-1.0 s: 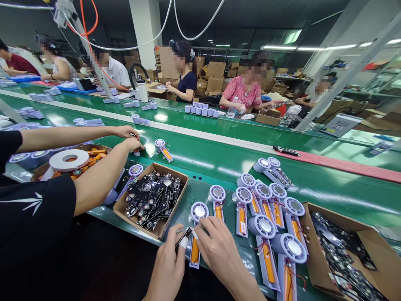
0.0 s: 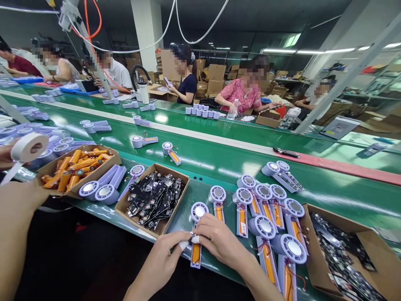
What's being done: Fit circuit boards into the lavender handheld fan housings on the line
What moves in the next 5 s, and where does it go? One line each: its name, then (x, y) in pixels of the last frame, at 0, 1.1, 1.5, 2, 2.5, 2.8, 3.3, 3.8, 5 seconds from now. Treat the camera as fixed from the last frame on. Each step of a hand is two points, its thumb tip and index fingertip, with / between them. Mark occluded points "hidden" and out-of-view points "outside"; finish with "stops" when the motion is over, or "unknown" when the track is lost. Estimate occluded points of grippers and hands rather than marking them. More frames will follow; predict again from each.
black circuit board: (185, 239) (185, 237) (185, 241) (178, 242) (183, 238) (206, 261) (217, 254) (213, 258) (209, 256)
left hand: (185, 242)/(194, 238) (179, 245)/(189, 228) (186, 245)/(190, 237) (186, 240)/(193, 235) (188, 239)/(194, 233) (194, 238)/(193, 228) (201, 233)/(199, 223) (195, 229)/(194, 221) (191, 228)/(194, 222)
right hand: (194, 236)/(192, 240) (196, 229)/(191, 234) (198, 233)/(190, 234) (196, 233)/(188, 230) (198, 231)/(194, 240) (201, 237)/(195, 233) (205, 231)/(204, 232) (201, 238)/(202, 240) (202, 235)/(202, 256)

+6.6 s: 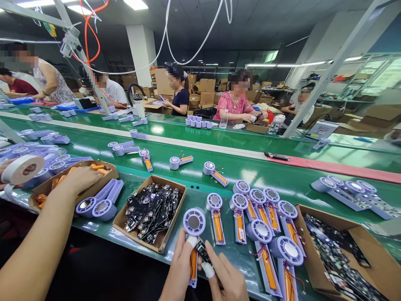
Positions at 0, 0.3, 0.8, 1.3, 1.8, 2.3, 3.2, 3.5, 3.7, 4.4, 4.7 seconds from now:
lavender fan housing: (193, 241) (193, 243) (194, 235) (192, 236) (190, 235) (191, 230) (191, 222) stops
black circuit board: (206, 256) (203, 257) (204, 256) (194, 255) (193, 254) (188, 244) (182, 231) stops
lavender fan housing: (216, 217) (216, 217) (216, 217) (216, 217) (216, 217) (216, 217) (216, 216) (216, 224) (218, 235) (216, 241) (216, 242)
black circuit board: hidden hidden hidden hidden hidden hidden (159, 203) (210, 241) (199, 246) (198, 244) (196, 237)
left hand: (196, 234)/(193, 225) (195, 234)/(192, 223) (195, 239)/(190, 228) (194, 233)/(193, 227) (81, 169)/(106, 165) (175, 218)/(180, 217) (172, 212)/(170, 202) (213, 251)/(213, 240) (198, 258)/(199, 239) (211, 240)/(210, 243) (210, 235)/(207, 248)
right hand: (210, 266)/(205, 243) (211, 266)/(204, 242) (203, 259)/(200, 233) (196, 279)/(199, 234) (197, 266)/(197, 237) unknown

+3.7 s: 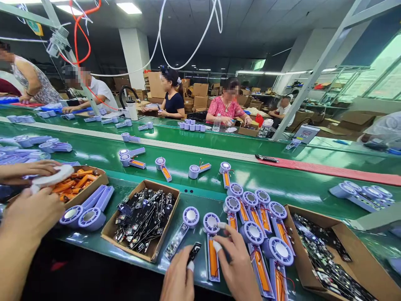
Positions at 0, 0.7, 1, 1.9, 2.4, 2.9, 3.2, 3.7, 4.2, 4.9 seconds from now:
lavender fan housing: (212, 240) (210, 246) stops
black circuit board: (194, 253) (193, 250) (190, 243) (196, 250) (196, 250) (195, 248) (196, 249) (195, 250) (192, 257) (196, 253)
left hand: (193, 265)/(194, 245) (206, 246)/(205, 248) (205, 240)/(202, 254) (199, 252)/(205, 252) (194, 259)/(199, 248) (191, 254)/(203, 248) (190, 253)/(202, 257) (192, 254)/(201, 248) (196, 257)/(199, 248) (194, 261)/(200, 248)
right hand: (222, 245)/(212, 240) (213, 251)/(199, 245) (212, 250)/(201, 240) (209, 246)/(202, 250) (207, 246)/(202, 253) (206, 243)/(204, 246) (205, 247)/(205, 251) (214, 242)/(207, 234) (214, 245)/(208, 249) (209, 249)/(205, 257)

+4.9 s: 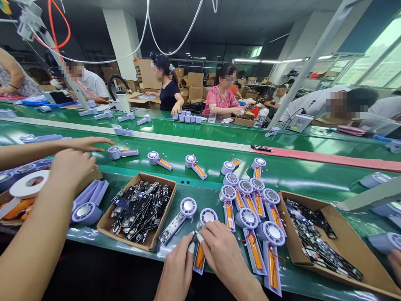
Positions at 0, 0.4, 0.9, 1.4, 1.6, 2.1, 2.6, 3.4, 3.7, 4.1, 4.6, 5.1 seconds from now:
black circuit board: (192, 241) (185, 243) (184, 243) (194, 240) (189, 241) (196, 244) hidden hidden hidden (193, 243) stops
left hand: (190, 249)/(196, 236) (190, 243)/(195, 235) (191, 243)/(196, 235) (188, 250)/(199, 231) (185, 252)/(204, 239) (207, 253)/(198, 229) (202, 252)/(200, 230) (201, 258)/(205, 233) (203, 256)/(205, 232) (192, 248)/(199, 227) (191, 240)/(196, 233) (190, 247)/(199, 230)
right hand: (205, 237)/(201, 244) (204, 234)/(198, 236) (206, 233)/(199, 233) (210, 230)/(211, 243) (212, 232)/(206, 234) (210, 232)/(206, 234) (214, 237)/(206, 233) (215, 228)/(209, 222) (214, 227)/(207, 223) (205, 231)/(195, 225) (204, 234)/(198, 238) (203, 236)/(196, 239)

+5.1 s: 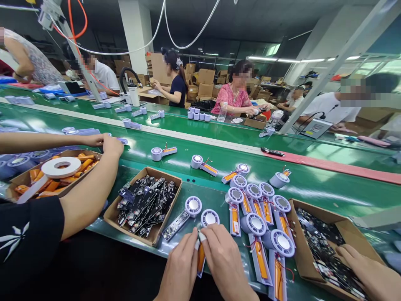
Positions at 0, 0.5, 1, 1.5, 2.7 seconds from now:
black circuit board: (197, 238) (194, 239) (208, 248) (226, 263) (223, 240)
left hand: (194, 245)/(203, 229) (196, 240)/(208, 230) (196, 239)/(203, 230) (212, 237)/(214, 243) unknown
right hand: (207, 235)/(199, 238) (206, 234)/(196, 234) (208, 233)/(205, 236) (215, 235)/(213, 239) (218, 241)/(218, 224)

